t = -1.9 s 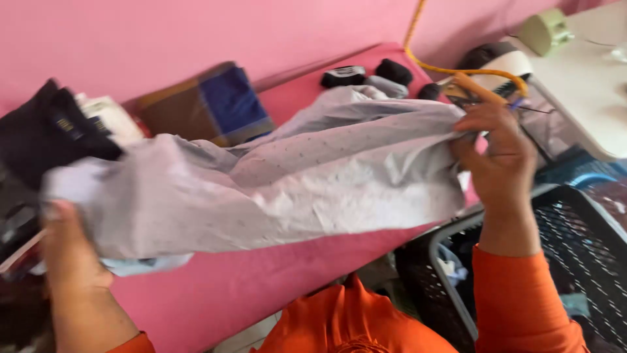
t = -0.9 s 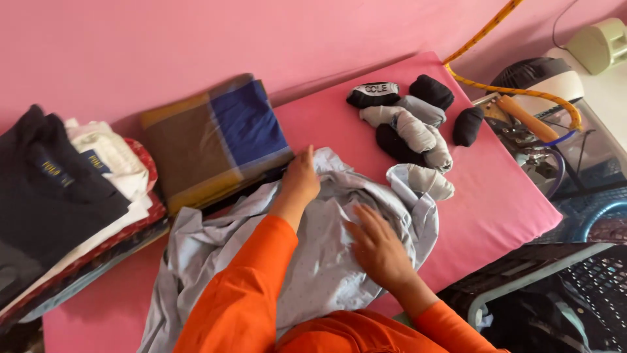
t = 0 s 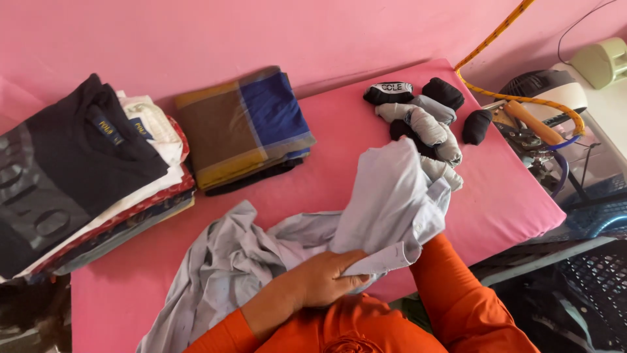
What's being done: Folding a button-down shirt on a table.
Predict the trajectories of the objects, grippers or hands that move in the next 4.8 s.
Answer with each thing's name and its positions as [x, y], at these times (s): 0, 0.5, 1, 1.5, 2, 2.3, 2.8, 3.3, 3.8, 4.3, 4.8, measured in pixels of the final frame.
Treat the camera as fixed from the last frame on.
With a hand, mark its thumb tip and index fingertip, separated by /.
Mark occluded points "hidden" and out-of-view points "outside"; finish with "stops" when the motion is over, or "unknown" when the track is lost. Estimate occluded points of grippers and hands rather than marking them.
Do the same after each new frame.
light grey-blue patterned button-down shirt: [318, 235] [304, 237] [317, 249] [321, 234] [325, 245] [314, 224] [259, 200] [230, 199] [329, 231] stops
left hand: [361, 280]/[371, 270] [222, 185]/[226, 174] [252, 268]/[257, 219] [229, 209]/[214, 222] [329, 214]/[338, 203] [258, 151]/[264, 142] outside/[36, 228] [77, 282]/[91, 263] [288, 287]/[289, 252] [257, 239]/[242, 228] [250, 219]/[249, 226]
right hand: [358, 212]/[353, 187] [404, 215]/[385, 193] [522, 165]/[528, 165] [562, 150]/[557, 116] [279, 256]/[267, 236] [264, 256]/[265, 208] [459, 123]/[456, 97] [523, 129]/[575, 87] [361, 254]/[358, 230] [338, 217]/[339, 212] [346, 188]/[352, 188]

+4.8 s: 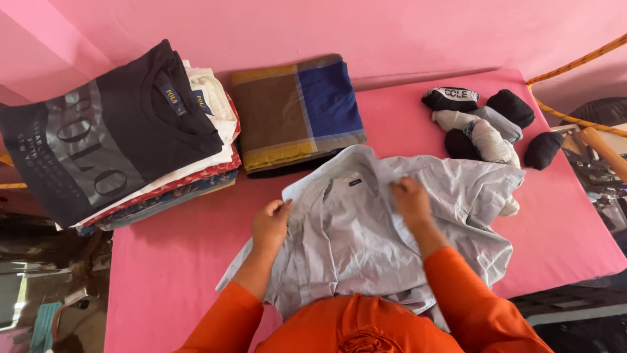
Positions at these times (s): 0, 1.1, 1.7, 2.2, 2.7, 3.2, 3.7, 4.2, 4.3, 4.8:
light grey-blue patterned button-down shirt: [367, 230] [378, 246] [373, 231] [371, 232] [375, 237] stops
left hand: [292, 203]/[289, 210] [296, 213]/[286, 214] [345, 216]/[350, 213] [342, 236]/[350, 233] [363, 242]/[358, 238] [365, 238]/[362, 238] [365, 238]/[361, 239] [365, 242]/[360, 246] [363, 241]/[359, 243] [366, 240]/[360, 241]
right hand: [391, 188]/[397, 189] [459, 204]/[468, 198] [375, 215]/[366, 204] [374, 238]/[374, 227] [380, 230]/[382, 227] [373, 234]/[370, 231] [376, 234]/[372, 235] [378, 240]/[373, 237] [377, 245]/[374, 237] [371, 249]/[376, 240]

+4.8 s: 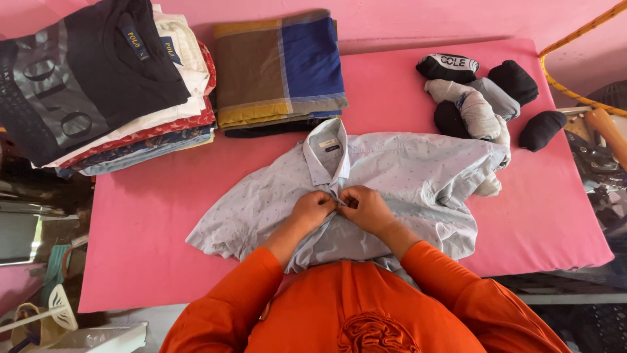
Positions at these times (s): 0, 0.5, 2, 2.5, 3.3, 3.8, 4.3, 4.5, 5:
light grey-blue patterned button-down shirt: [348, 199] [349, 197] [351, 195] [351, 199] [369, 210] [375, 210] stops
left hand: [336, 203]/[333, 204] [339, 201]/[351, 184] [325, 206]/[321, 188] [296, 212]/[296, 205] [365, 211]/[377, 202] [368, 218]/[379, 190] [367, 216]/[376, 205] [372, 214]/[375, 211] [371, 209]/[380, 195]
right hand: [338, 211]/[344, 203] [338, 209]/[344, 200] [358, 210]/[361, 196] [381, 213]/[384, 210] [380, 197]/[378, 194] [388, 213]/[384, 211] [383, 212]/[384, 208] [386, 207]/[386, 204] [385, 205]/[384, 197]

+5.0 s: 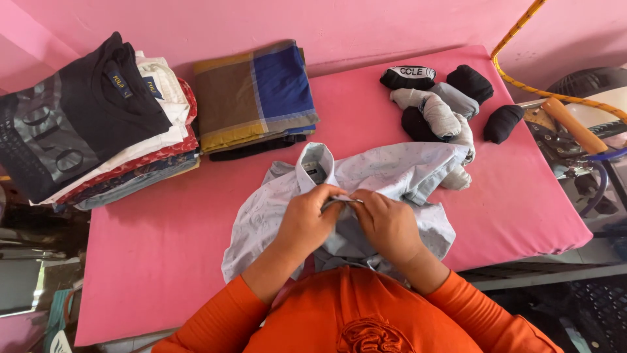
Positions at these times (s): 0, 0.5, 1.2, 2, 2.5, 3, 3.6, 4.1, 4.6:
light grey-blue patterned button-down shirt: [345, 208] [344, 207] [322, 203] [336, 205] [339, 205] [343, 202] [343, 206] [338, 208] [329, 206]
left hand: [341, 208]/[347, 194] [321, 226]/[319, 206] [246, 161]/[244, 161] [336, 209]/[337, 198] [340, 218]/[347, 202] [343, 212]/[345, 187] [311, 201]/[303, 197] [289, 198]/[292, 199] [251, 172]/[249, 166]
right hand: [353, 203]/[352, 196] [387, 189]/[394, 188] [384, 180]/[386, 179] [351, 198]/[346, 201] [353, 207]/[350, 204] [351, 199]/[351, 195] [372, 169]/[374, 165] [379, 173]/[376, 167] [386, 166]/[389, 166]

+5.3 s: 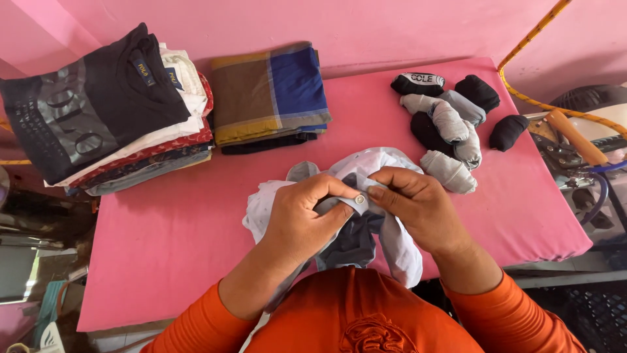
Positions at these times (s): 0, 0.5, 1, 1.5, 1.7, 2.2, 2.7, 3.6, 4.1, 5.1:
light grey-blue patterned button-down shirt: [348, 211] [349, 209] [349, 201] [352, 202] [350, 207] [350, 212] [351, 210] [360, 206] stops
left hand: [350, 205]/[356, 194] [345, 213]/[347, 184] [357, 213]/[360, 209] [361, 208]/[369, 195] [334, 186]/[340, 147] [289, 181]/[296, 175] [284, 173]/[286, 163] [378, 219]/[379, 197] [373, 225]/[392, 183] [366, 210]/[375, 196]
right hand: [371, 193]/[369, 196] [366, 209]/[367, 209] [370, 203]/[369, 199] [369, 198]/[367, 196] [363, 196]/[365, 180] [405, 181]/[418, 187] [426, 184]/[420, 184] [389, 206]/[386, 208] [386, 224]/[388, 215] [384, 200]/[383, 198]

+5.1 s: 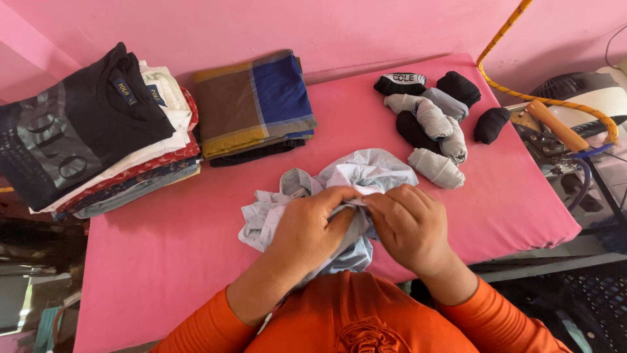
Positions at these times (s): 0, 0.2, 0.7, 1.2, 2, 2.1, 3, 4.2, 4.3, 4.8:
light grey-blue patterned button-down shirt: [343, 204] [346, 213] [349, 213] [358, 214] [358, 212] [358, 213] [344, 210] [324, 186] [317, 172] [285, 169]
left hand: [352, 210]/[360, 197] [320, 200]/[321, 174] [302, 201]/[294, 190] [329, 217]/[327, 204] [364, 240]/[381, 190] [364, 242]/[384, 187] [352, 207]/[359, 193] [219, 181]/[224, 155] [178, 166]/[173, 146] [121, 139]/[115, 115]
right hand: [368, 200]/[367, 198] [388, 186]/[386, 181] [417, 169]/[415, 166] [415, 197]/[403, 198] [386, 233]/[387, 234] [382, 232]/[384, 231] [362, 194]/[361, 190] [441, 126]/[438, 111] [455, 114]/[458, 105] [499, 71]/[502, 45]

